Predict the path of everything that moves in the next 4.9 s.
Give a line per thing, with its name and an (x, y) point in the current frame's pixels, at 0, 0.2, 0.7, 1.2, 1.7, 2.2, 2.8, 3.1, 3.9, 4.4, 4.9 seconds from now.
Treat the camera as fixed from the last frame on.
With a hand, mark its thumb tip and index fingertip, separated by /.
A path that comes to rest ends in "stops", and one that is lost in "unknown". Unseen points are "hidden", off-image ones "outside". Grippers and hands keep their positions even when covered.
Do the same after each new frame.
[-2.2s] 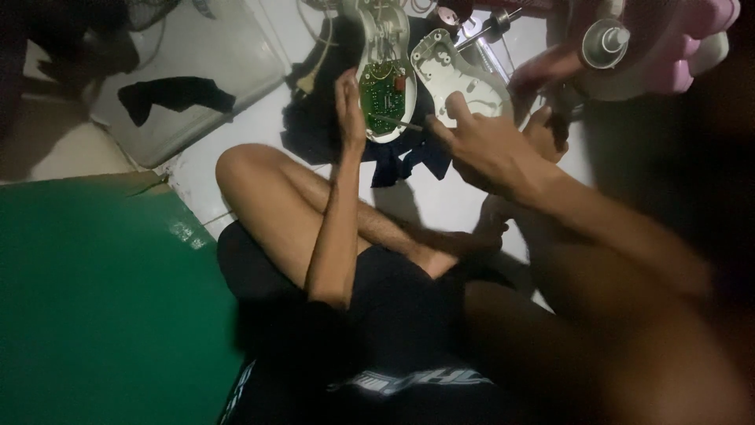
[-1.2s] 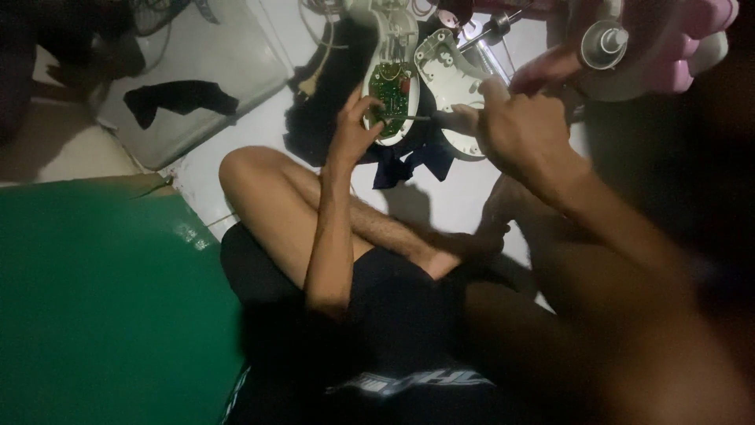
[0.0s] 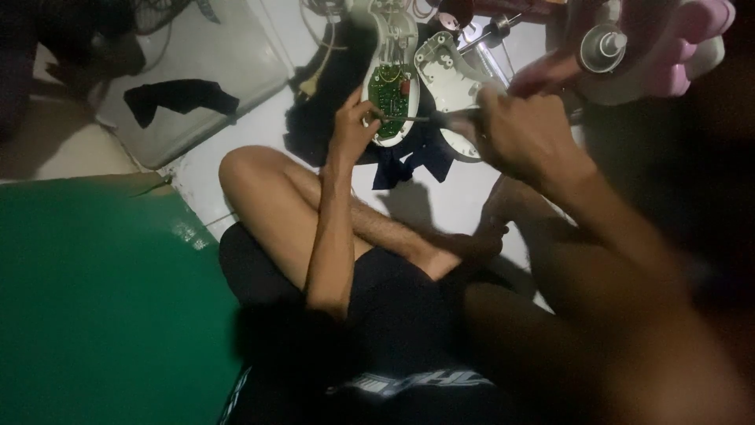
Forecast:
dark-handled screwdriver: (441, 119) (440, 125) (440, 122) (440, 125) (438, 123) (439, 124) (435, 127) (427, 124) (432, 132) (414, 125) (431, 125)
left hand: (377, 124)/(381, 116) (376, 125)/(382, 118) (376, 124)/(379, 116) (377, 125)/(380, 116) (361, 109)/(361, 79) (351, 95)/(364, 87) (356, 91)/(364, 86) (352, 93)/(359, 83) (344, 86)/(355, 76) (349, 89)/(356, 76) (352, 87)/(359, 76)
right hand: (484, 126)/(493, 126) (478, 130)/(484, 118) (480, 130)/(476, 108) (462, 145)/(460, 117) (477, 122)/(460, 101) (452, 136)/(468, 105) (440, 139)/(450, 103) (457, 135)/(444, 114) (439, 136)/(440, 115) (443, 140)/(424, 117) (451, 137)/(428, 115)

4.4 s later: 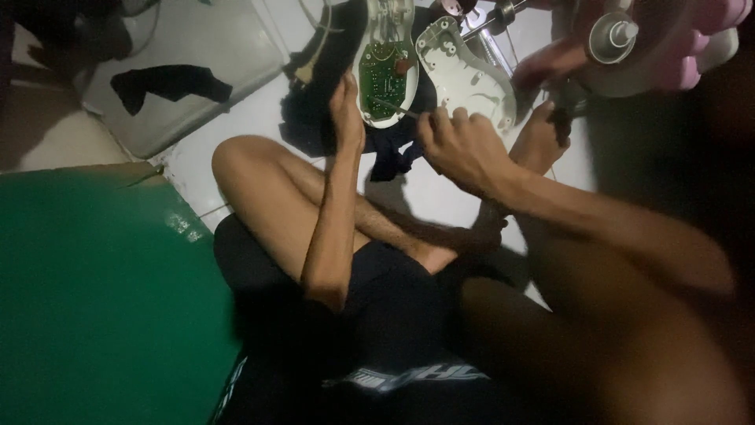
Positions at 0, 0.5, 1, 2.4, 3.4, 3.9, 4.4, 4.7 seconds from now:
dark-handled screwdriver: (415, 116) (433, 116) (453, 122) (449, 122) (445, 128) (442, 133) (443, 129) (449, 123)
left hand: (350, 79)/(356, 65) (352, 76)/(360, 65) (357, 77)/(362, 66) (355, 78)/(360, 68) (353, 80)/(360, 69) (356, 78)/(360, 70) (379, 98)/(358, 62) (387, 135)/(394, 88)
right hand: (445, 131)/(426, 107) (454, 129)/(430, 105) (468, 132)/(464, 128) (467, 138)/(460, 128) (463, 133)/(461, 119) (461, 166)/(451, 114) (445, 151)/(451, 107) (480, 135)/(472, 119)

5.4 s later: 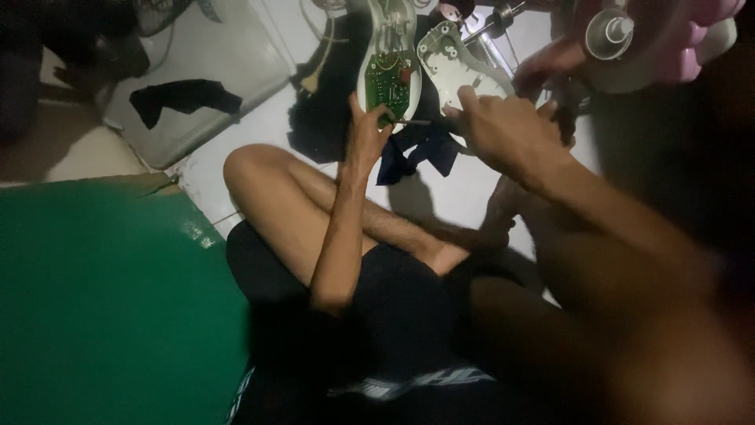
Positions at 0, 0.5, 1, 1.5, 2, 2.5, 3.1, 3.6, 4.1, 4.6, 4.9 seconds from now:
dark-handled screwdriver: (444, 123) (442, 119) (443, 120) (442, 122) (431, 124) (432, 128) (433, 130) (431, 139) (439, 139) (464, 155) (447, 178)
white fan housing with green circuit board: (389, 68) (391, 67) (395, 65) (395, 65) (391, 67) (386, 69) (390, 71) (393, 68) (396, 68) (403, 72) (481, 86)
left hand: (391, 125)/(390, 117) (390, 124)/(391, 117) (389, 123)/(388, 117) (388, 124)/(390, 118) (387, 126)/(390, 118) (386, 127)/(392, 121) (386, 126)/(379, 99) (373, 108)/(369, 92) (372, 109)/(366, 95) (375, 106)/(354, 82) (423, 71)/(422, 39)
right hand: (457, 124)/(466, 107) (460, 126)/(466, 105) (465, 121)/(465, 109) (464, 126)/(457, 109) (456, 128)/(450, 114) (458, 129)/(450, 114) (457, 133)/(447, 119) (451, 155)/(448, 145) (456, 163)/(468, 167) (476, 156)/(504, 172) (479, 169)/(474, 165)

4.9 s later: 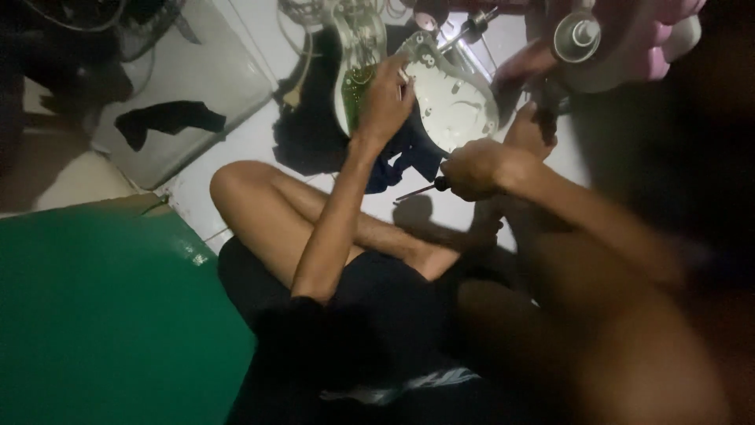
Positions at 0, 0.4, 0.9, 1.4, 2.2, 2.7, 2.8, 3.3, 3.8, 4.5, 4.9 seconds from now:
dark-handled screwdriver: (440, 184) (441, 178) (426, 179) (415, 147) (405, 157) (408, 150) stops
white fan housing with green circuit board: (357, 80) (357, 80) (357, 80) (357, 80) (357, 80) (357, 80) (357, 80) (343, 73) (337, 77) stops
white plastic fan back cover: (448, 94) (462, 97) (477, 69) (430, 53) (458, 85) (428, 64) (412, 63) (360, 61) stops
left hand: (406, 82)/(402, 51) (428, 61)/(413, 55) (406, 15)/outside outside outside (327, 62)/(310, 43) (325, 69)/(315, 56) (358, 86)/(350, 73) (355, 86)/(342, 71) (355, 84)/(342, 70) (354, 82)/(340, 64)
right hand: (469, 174)/(464, 170) (462, 177)/(466, 180) (521, 99)/(517, 121) (440, 154)/(435, 149) (457, 157)/(416, 125) (418, 133)/(424, 64) (406, 128)/(425, 60) (365, 119)/(404, 65) (354, 113)/(394, 56) stops

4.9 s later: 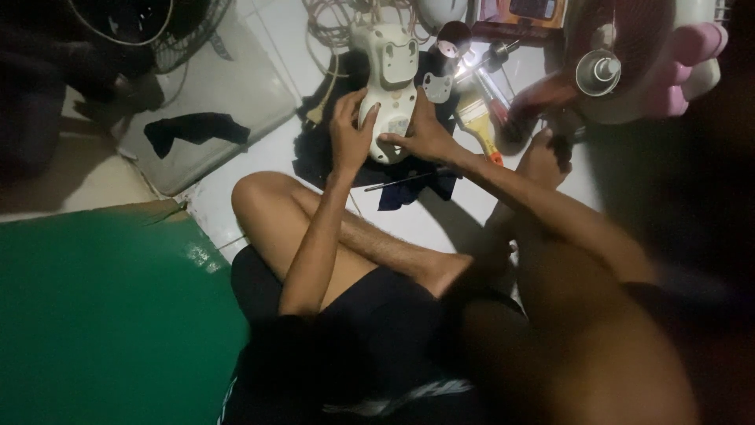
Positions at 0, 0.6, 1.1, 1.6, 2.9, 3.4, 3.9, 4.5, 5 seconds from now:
white fan housing with green circuit board: (363, 104) (371, 107) (399, 121) (406, 129) (397, 93) (406, 84) (400, 98) (366, 110) (307, 131)
white plastic fan back cover: (390, 98) (397, 106) (419, 98) (421, 107) (373, 123) (374, 116) (374, 123) (402, 52) (405, 45)
left hand: (378, 107)/(366, 89) (394, 122)/(382, 104) (383, 150)/(389, 113) (401, 155)/(401, 113) (354, 103)/(345, 106) (349, 97)/(351, 101) (371, 100)/(352, 75) (369, 8)/outside (372, 43)/(392, 7)
right hand: (373, 133)/(414, 83) (401, 143)/(416, 98) (427, 138)/(433, 89) (418, 143)/(421, 111) (401, 165)/(400, 162) (402, 176)/(400, 156) (419, 188)/(408, 148) (462, 94)/(445, 90) (490, 74)/(448, 75)

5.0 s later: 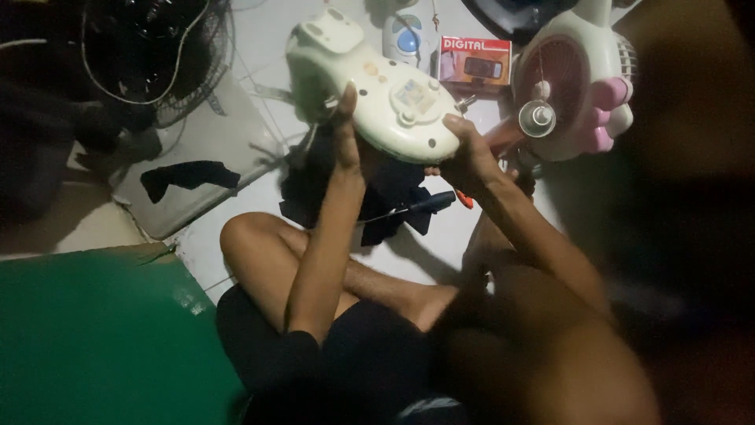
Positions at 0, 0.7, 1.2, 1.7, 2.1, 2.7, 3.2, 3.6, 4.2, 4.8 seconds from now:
dark-handled screwdriver: (416, 207) (416, 207) (416, 207) (433, 171) (433, 189) stops
white plastic fan back cover: (380, 94) (371, 112) (369, 138) (360, 164) (364, 166) (364, 168) (363, 171) (348, 153) (362, 164) (384, 186)
left hand: (353, 93)/(368, 67) (365, 97)/(346, 107) (376, 144)/(365, 144) (366, 166)/(352, 149) (363, 167)/(354, 166) (362, 154)/(355, 157) (356, 167)/(356, 151) (352, 157)/(338, 143) (370, 170)/(344, 148) (394, 184)/(376, 162)
right hand: (449, 114)/(417, 118) (418, 166)/(414, 146) (424, 196)/(417, 176) (451, 184)/(437, 165) (441, 175)/(439, 152) (551, 181)/(545, 137) (600, 175)/(586, 132) (478, 161)/(472, 144) (423, 141)/(433, 132) (431, 130)/(433, 124)

